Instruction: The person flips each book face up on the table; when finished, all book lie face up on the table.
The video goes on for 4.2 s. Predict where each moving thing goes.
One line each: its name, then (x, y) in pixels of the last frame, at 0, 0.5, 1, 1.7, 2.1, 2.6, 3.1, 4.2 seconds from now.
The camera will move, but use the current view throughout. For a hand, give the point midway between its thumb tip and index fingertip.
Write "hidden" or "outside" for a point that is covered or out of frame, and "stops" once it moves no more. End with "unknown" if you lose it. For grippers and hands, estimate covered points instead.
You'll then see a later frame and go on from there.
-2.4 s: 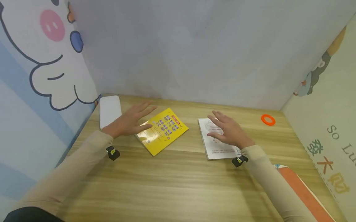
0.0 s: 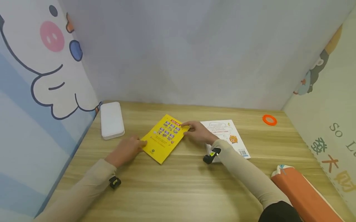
left hand: (146, 146) (146, 146) (145, 143) (146, 141) (144, 137) (144, 142) (146, 144) (146, 144)

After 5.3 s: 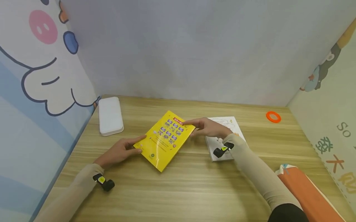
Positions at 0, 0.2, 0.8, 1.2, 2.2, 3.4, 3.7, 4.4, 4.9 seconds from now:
yellow book: (165, 140) (165, 140) (164, 137) (166, 135) (169, 131) (167, 129) (167, 131) stops
left hand: (145, 141) (144, 141) (144, 140) (147, 142) (148, 153) (147, 146) (148, 152) (147, 146) (144, 142)
right hand: (184, 129) (184, 129) (184, 122) (185, 116) (183, 112) (186, 109) (185, 112) (182, 113) (181, 117)

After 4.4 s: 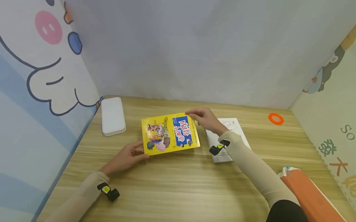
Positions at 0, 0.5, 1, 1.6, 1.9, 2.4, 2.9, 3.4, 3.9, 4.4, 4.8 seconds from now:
yellow book: (170, 133) (170, 133) (167, 134) (168, 138) (168, 138) (168, 139) (167, 140) (168, 140) (168, 141) (165, 143) (165, 145)
left hand: (149, 146) (146, 143) (144, 143) (145, 145) (146, 145) (146, 145) (144, 137) (146, 132) (146, 131) (143, 138) (143, 150)
right hand: (185, 114) (184, 118) (182, 120) (181, 122) (182, 122) (181, 123) (182, 141) (189, 148) (189, 144) (187, 140) (185, 133)

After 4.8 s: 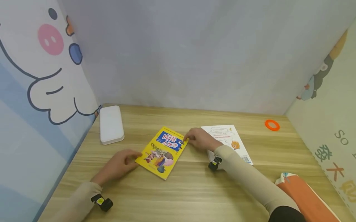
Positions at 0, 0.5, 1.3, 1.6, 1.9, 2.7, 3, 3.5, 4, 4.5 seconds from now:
yellow book: (163, 152) (163, 150) (158, 145) stops
left hand: (141, 157) (144, 164) (140, 163) (139, 163) (137, 163) (147, 142) (162, 129) (184, 122) (201, 121) (205, 125)
right hand: (183, 139) (178, 132) (173, 127) (173, 127) (172, 127) (181, 124) (196, 132) (238, 153) (261, 169) (265, 170)

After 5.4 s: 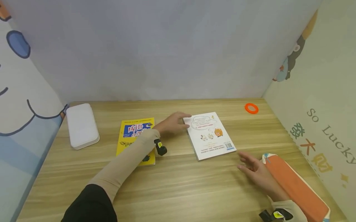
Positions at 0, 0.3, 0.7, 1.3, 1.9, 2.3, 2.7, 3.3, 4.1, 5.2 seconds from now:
right hand: (232, 155) (230, 153) (230, 151) (224, 147) (222, 148) (223, 149) (223, 151) (223, 149) stops

